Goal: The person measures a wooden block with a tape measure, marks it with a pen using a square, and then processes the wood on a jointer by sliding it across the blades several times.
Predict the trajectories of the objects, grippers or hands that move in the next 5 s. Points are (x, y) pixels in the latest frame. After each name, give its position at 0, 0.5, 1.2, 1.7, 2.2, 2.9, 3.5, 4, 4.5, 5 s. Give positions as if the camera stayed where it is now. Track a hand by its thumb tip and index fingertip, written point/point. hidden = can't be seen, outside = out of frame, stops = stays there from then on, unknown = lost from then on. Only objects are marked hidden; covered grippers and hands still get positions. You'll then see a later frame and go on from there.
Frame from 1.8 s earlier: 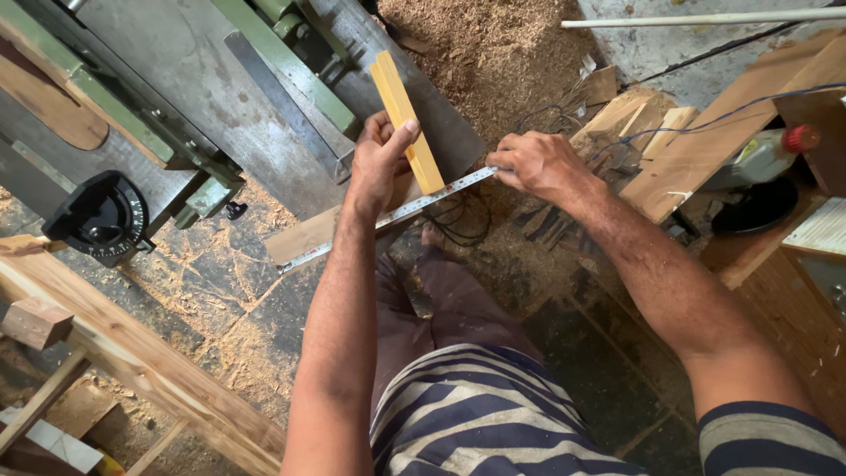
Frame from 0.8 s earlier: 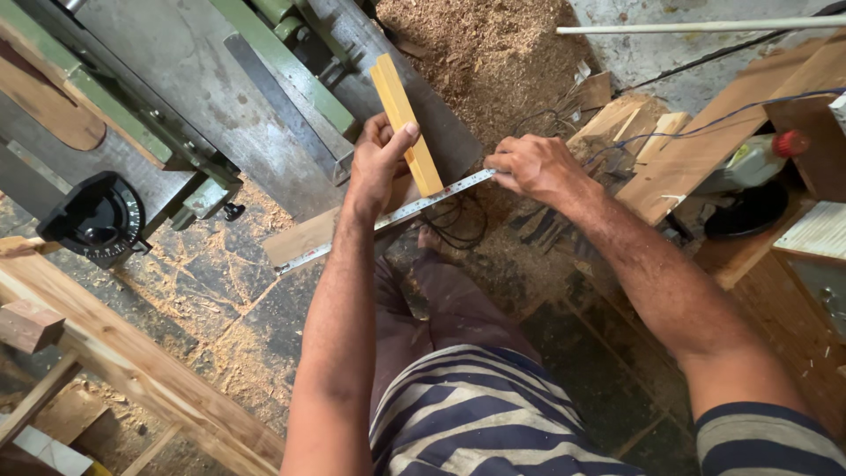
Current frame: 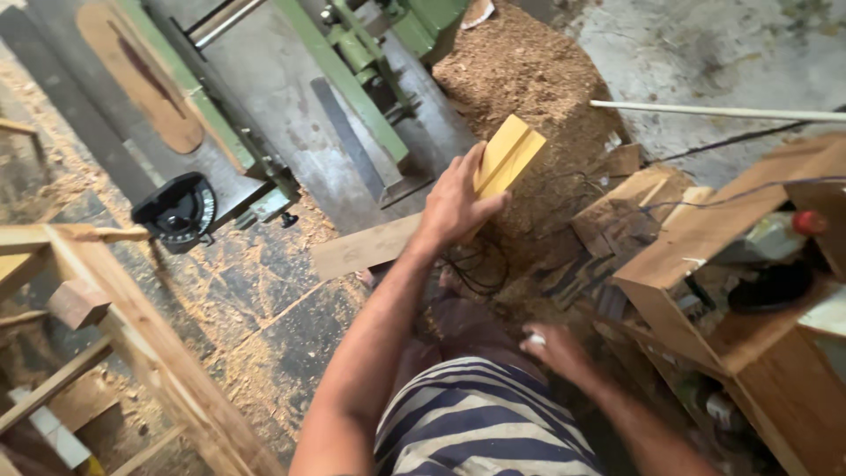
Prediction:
yellow grooved wood block: (504, 161) (447, 126) (431, 143) stops
blue and white tape measure: (535, 341) (569, 381) (464, 297) (412, 311) (396, 310) (454, 252) (468, 226) (477, 211) (489, 223) (500, 216)
left hand: (507, 199)/(477, 142) (478, 139)/(426, 110) (473, 299)/(465, 279) (418, 321)/(409, 292) (384, 288)/(394, 286) (365, 270)/(365, 277) (312, 248)/(314, 256) (363, 263)/(367, 263) (470, 221)/(495, 214) (476, 219)/(501, 209)
right hand: (525, 346)/(527, 328) (556, 385)/(551, 374) (483, 292)/(468, 282) (433, 302)/(426, 295) (394, 332)/(390, 290) (446, 266)/(445, 248) (463, 222)/(467, 218) (468, 212)/(473, 209) (481, 209)/(493, 206) (527, 341)/(528, 345)

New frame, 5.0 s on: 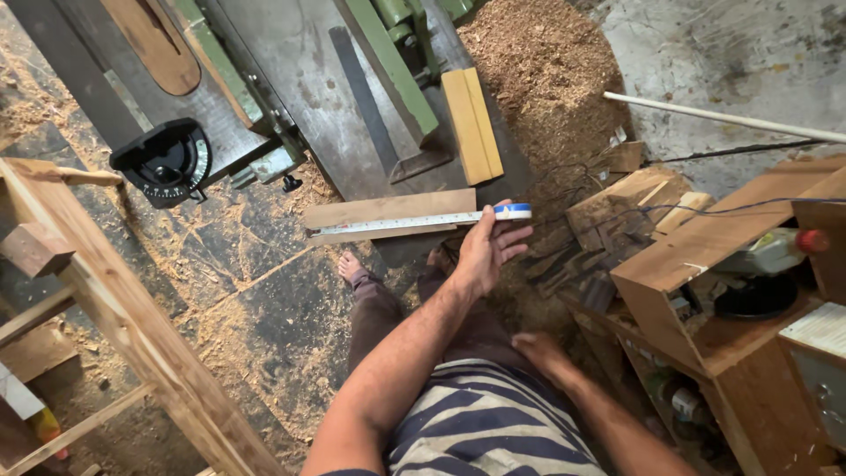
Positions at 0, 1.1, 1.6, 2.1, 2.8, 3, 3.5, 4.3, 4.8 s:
blue and white tape measure: (512, 212) (516, 208) (517, 210) (490, 210) (486, 207) (486, 206) (485, 206) (510, 262) hidden
white pen with blue cap: hidden (549, 372) (616, 267) (514, 207) (504, 203) (502, 202) (500, 201) (535, 263) (538, 367)
left hand: (488, 211)/(513, 205) (490, 208)/(517, 210) (492, 209)/(518, 212) (487, 209)/(512, 207) (496, 207)/(514, 207) (497, 207)/(513, 209) (494, 206)/(514, 206) (496, 261)/(512, 263) (411, 165)/(406, 153)
right hand: (510, 338)/(509, 341) (571, 397)/(562, 386) (596, 277)/(592, 269) (491, 212)/(491, 200) (484, 208)/(485, 199) (484, 208)/(484, 199) (482, 205)/(482, 198) (512, 272)/(513, 245) (524, 370)/(517, 364)

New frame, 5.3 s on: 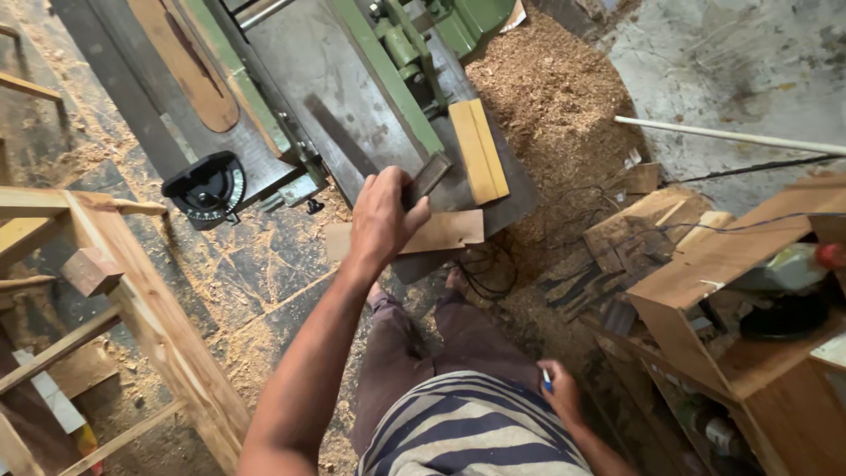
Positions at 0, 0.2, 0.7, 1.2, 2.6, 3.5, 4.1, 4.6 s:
white pen with blue cap: (547, 379) (545, 365) (510, 311) (472, 326) (514, 271) (488, 231) (488, 220) (480, 279)
dark metal try square: (357, 156) (390, 195) (463, 266) (454, 257) (454, 264) stops
left hand: (426, 206)/(405, 189) (412, 232)/(365, 164) (429, 207)/(425, 187) (421, 211)/(412, 188) (427, 257)/(436, 205) stops
right hand: (537, 370)/(532, 353) (534, 361)/(527, 343) (505, 309)/(489, 288) (451, 318)/(445, 315) (499, 260)/(501, 254) (474, 222)/(480, 211) (469, 225)/(470, 227) (460, 279)/(463, 271)

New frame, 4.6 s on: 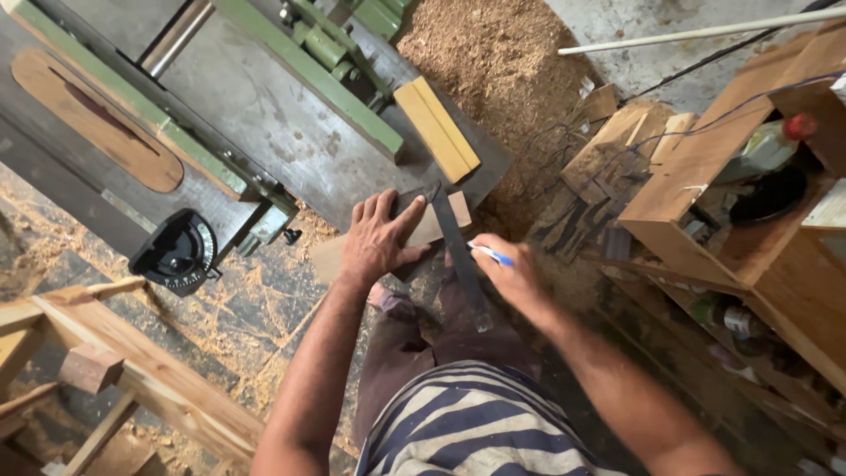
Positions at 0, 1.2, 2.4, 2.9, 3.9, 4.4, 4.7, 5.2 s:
long pale brown wood block: (404, 233) (406, 229) (406, 225) (406, 225) (406, 225) (406, 225) (406, 225) (390, 210)
white pen with blue cap: (490, 254) (496, 284) (496, 273) (494, 273) (486, 247) (488, 244) (487, 283) (555, 276)
dark metal try square: (457, 249) (473, 237) (464, 245) (464, 245) (461, 252) (461, 249) (459, 244) (541, 217)
left hand: (426, 253)/(421, 200) (437, 235)/(407, 187) (431, 245)/(431, 189) (433, 245)/(435, 191) (428, 248)/(431, 195) (426, 249)/(432, 195) (427, 248)/(432, 195) (398, 232)/(391, 199)
right hand: (472, 260)/(472, 252) (479, 273)/(477, 266) (478, 270)/(483, 255) (476, 271)/(479, 260) (472, 243)/(473, 228) (475, 238)/(477, 227) (469, 274)/(468, 269) (534, 259)/(535, 257)

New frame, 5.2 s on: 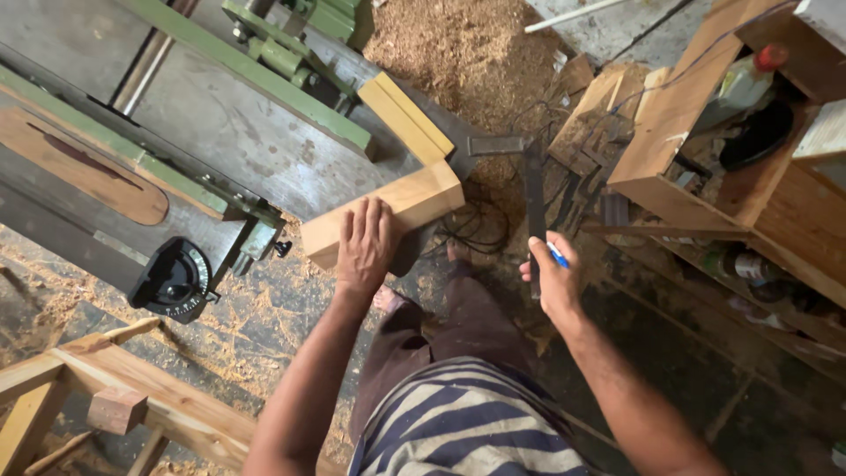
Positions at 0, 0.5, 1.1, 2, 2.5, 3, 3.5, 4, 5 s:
long pale brown wood block: (383, 214) (396, 228) (397, 228) (397, 228) (397, 228) (397, 228) (388, 227) (398, 243) (394, 242)
white pen with blue cap: (556, 255) (491, 277) (514, 241) (478, 238) (464, 191) (485, 262) (557, 240) (519, 271) (539, 238)
dark metal try square: (534, 198) (459, 234) (457, 240) (456, 243) (456, 243) (454, 235) (542, 192) (490, 229) (429, 183)
left hand: (394, 235)/(382, 204) (432, 243)/(404, 187) (431, 243)/(419, 186) (425, 245)/(417, 187) (425, 245)/(418, 188) (425, 245)/(418, 187) (394, 242)/(386, 212) (417, 249)/(383, 217) (437, 267)/(427, 239)
right hand: (533, 241)/(534, 239) (472, 268)/(471, 258) (502, 231)/(501, 220) (464, 234)/(465, 222) (450, 187)/(454, 181) (461, 267)/(472, 248) (530, 235)/(541, 224) (496, 274)/(513, 253) (524, 234)/(526, 216)

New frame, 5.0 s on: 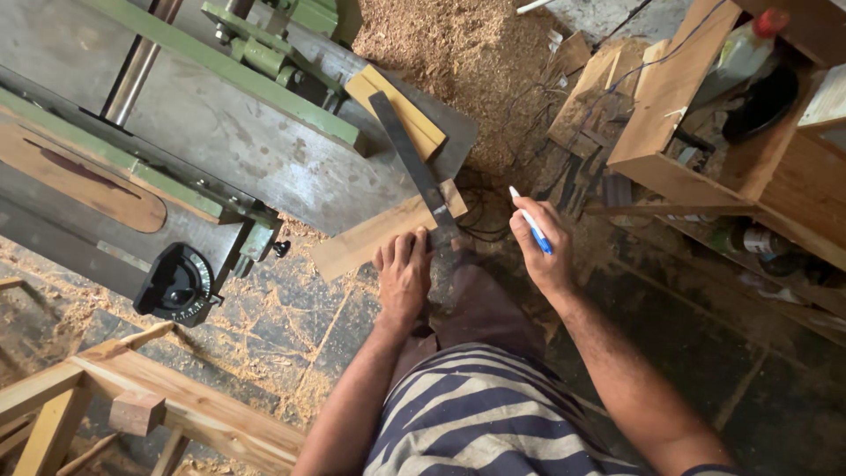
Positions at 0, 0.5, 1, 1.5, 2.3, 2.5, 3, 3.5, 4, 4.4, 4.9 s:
yellow grooved wood block: (397, 112) (397, 112) (397, 112) (397, 112) (397, 112) (397, 112) (397, 112) (466, 129) (776, 214) (817, 178) (817, 178)
long pale brown wood block: (390, 229) (390, 229) (390, 229) (390, 229) (390, 229) (390, 229) (390, 229) (390, 229) (390, 229) (390, 229) (408, 224)
white pen with blue cap: (531, 221) (497, 230) (479, 225) (479, 214) hidden hidden hidden hidden hidden hidden hidden
dark metal try square: (419, 172) (418, 170) (418, 169) (421, 169) (406, 227) (418, 230) (374, 239) (345, 244) (371, 197) (521, 238) (725, 199)
left hand: (431, 256)/(420, 229) (426, 257)/(419, 231) (429, 258)/(421, 230) (427, 259)/(421, 230) (413, 325)/(403, 295) (423, 327)/(413, 300) (329, 306)/(345, 295) (325, 237)/(339, 232) (374, 211)/(385, 209) (454, 219)/(462, 226) (387, 255)/(364, 210)
right hand: (516, 217)/(517, 200) (485, 231)/(487, 216) (471, 229)/(471, 212) (468, 219)/(468, 203) (562, 338)/(561, 345) (531, 304)/(528, 311) (462, 170)/(464, 157) (457, 184)/(470, 156) (720, 240)/(767, 232) (543, 286)/(527, 284) (712, 212)/(727, 197)

